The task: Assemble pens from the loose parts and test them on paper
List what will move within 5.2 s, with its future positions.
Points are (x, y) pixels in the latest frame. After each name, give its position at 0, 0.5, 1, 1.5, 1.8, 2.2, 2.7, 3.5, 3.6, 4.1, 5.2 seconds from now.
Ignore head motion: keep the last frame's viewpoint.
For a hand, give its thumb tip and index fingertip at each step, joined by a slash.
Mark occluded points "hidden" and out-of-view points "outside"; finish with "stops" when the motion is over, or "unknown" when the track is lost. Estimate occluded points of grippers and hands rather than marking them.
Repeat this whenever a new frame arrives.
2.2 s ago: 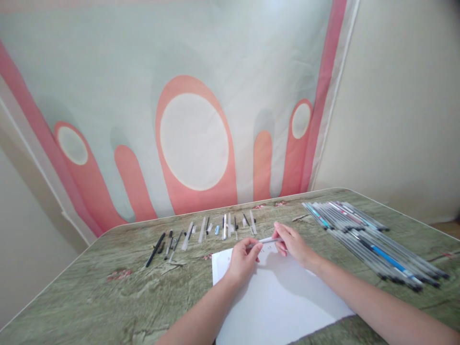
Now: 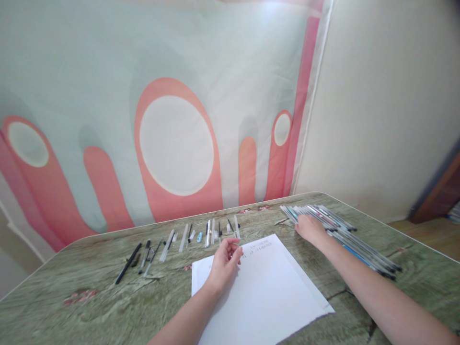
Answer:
clear pen barrel: (237, 226) (237, 226) (237, 226) (237, 226) (237, 226) (237, 226) (235, 227) (230, 227) (226, 229) (206, 239) (211, 240)
left hand: (240, 249)/(240, 243) (242, 249)/(240, 244) (241, 249)/(240, 244) (240, 250)/(240, 245) (240, 249)/(240, 248) (241, 252)/(239, 258) (241, 254)/(239, 259) (230, 242)/(231, 243) (227, 240)/(229, 241) (213, 240)/(221, 244) (215, 239)/(222, 242)
right hand: (299, 224)/(300, 226) (295, 223)/(296, 224) (294, 223)/(296, 222) (296, 223)/(297, 223) (290, 224)/(290, 223) (253, 235)/(256, 237) (236, 234)/(241, 236) (235, 234)/(239, 240) (233, 237)/(237, 244) (234, 237)/(237, 242) (234, 237)/(237, 240)

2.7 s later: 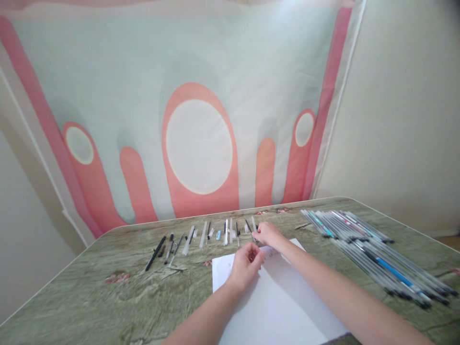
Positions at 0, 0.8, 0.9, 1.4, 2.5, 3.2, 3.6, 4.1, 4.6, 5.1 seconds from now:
clear pen barrel: (254, 227) (251, 226) (247, 228) (229, 235) (233, 238) (217, 230) (213, 232) (217, 230) (230, 230) (237, 238)
thin black ink refill: (248, 226) (248, 226) (248, 226) (248, 226) (248, 226) (249, 242) (248, 241) (248, 242) (252, 238) hidden
left hand: (263, 254)/(260, 259) (250, 240)/(251, 242) (248, 239)/(249, 240) (234, 237)/(241, 242) (236, 237)/(242, 240) (227, 232)/(229, 235) (222, 231)/(224, 235) (226, 232)/(229, 234) (243, 236)/(244, 235) (248, 239)/(250, 236)
right hand: (255, 233)/(259, 236) (255, 233)/(259, 240) (253, 236)/(257, 243) (253, 237)/(257, 242) (252, 236)/(256, 239) (260, 252)/(260, 253) (262, 250)/(260, 249) (262, 250)/(260, 250) (263, 244)/(259, 244) (264, 243)/(254, 233)

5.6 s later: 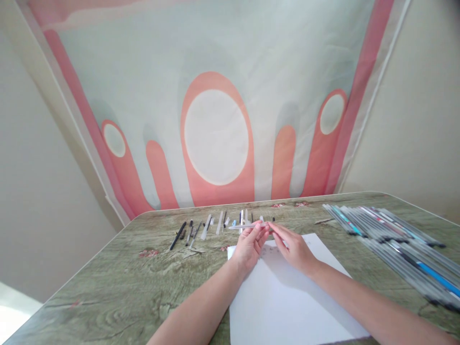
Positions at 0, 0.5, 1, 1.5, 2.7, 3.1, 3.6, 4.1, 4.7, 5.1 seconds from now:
small black pen end cap: (273, 218) (273, 218) (273, 218) (273, 220) (269, 227) stops
left hand: (259, 226)/(260, 223) (259, 227)/(261, 223) (257, 226)/(258, 224) (257, 226)/(257, 223) (262, 228)/(263, 225) (262, 229)/(264, 225) (262, 229)/(265, 228) stops
right hand: (277, 237)/(268, 224) (277, 241)/(266, 222) (284, 223)/(276, 213) (275, 221)/(271, 221) (273, 231)/(269, 228) (273, 230)/(269, 228) (273, 232)/(269, 230) (274, 233)/(271, 234) (275, 231)/(274, 239) (275, 230)/(274, 237)

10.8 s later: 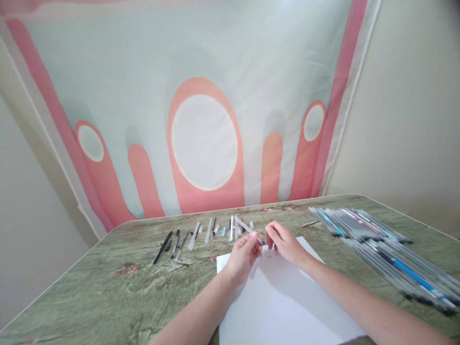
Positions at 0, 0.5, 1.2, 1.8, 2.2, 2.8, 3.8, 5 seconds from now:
clear pen barrel: (249, 229) (281, 217) (308, 228) stops
small black pen end cap: (262, 242) (293, 219) (322, 222) stops
left hand: (257, 236)/(263, 241) (276, 255)/(281, 255) (282, 274)/(285, 260) stops
right hand: (267, 231)/(264, 234) (276, 223)/(270, 219) (298, 230)/(302, 234) stops

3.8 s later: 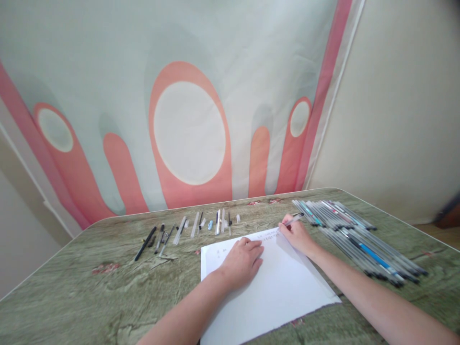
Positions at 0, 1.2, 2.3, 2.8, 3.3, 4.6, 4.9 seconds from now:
clear pen barrel: (290, 221) (291, 221) (292, 220) (293, 220) (255, 222) (278, 245) (280, 244)
small black pen end cap: (302, 214) (302, 213) (303, 213) (307, 219) (259, 230) (293, 256) (297, 254)
left hand: (262, 261)/(266, 250) (263, 260)/(267, 251) (262, 260)/(267, 251) (261, 261)/(266, 252) (260, 261)/(264, 255) (255, 246)/(257, 248) (254, 244)/(256, 246)
right hand: (281, 225)/(284, 229) (282, 225)/(284, 229) (283, 225)/(285, 229) (281, 220)/(281, 223) (248, 222)/(246, 218) (260, 242)/(260, 237) (262, 238)/(260, 237)

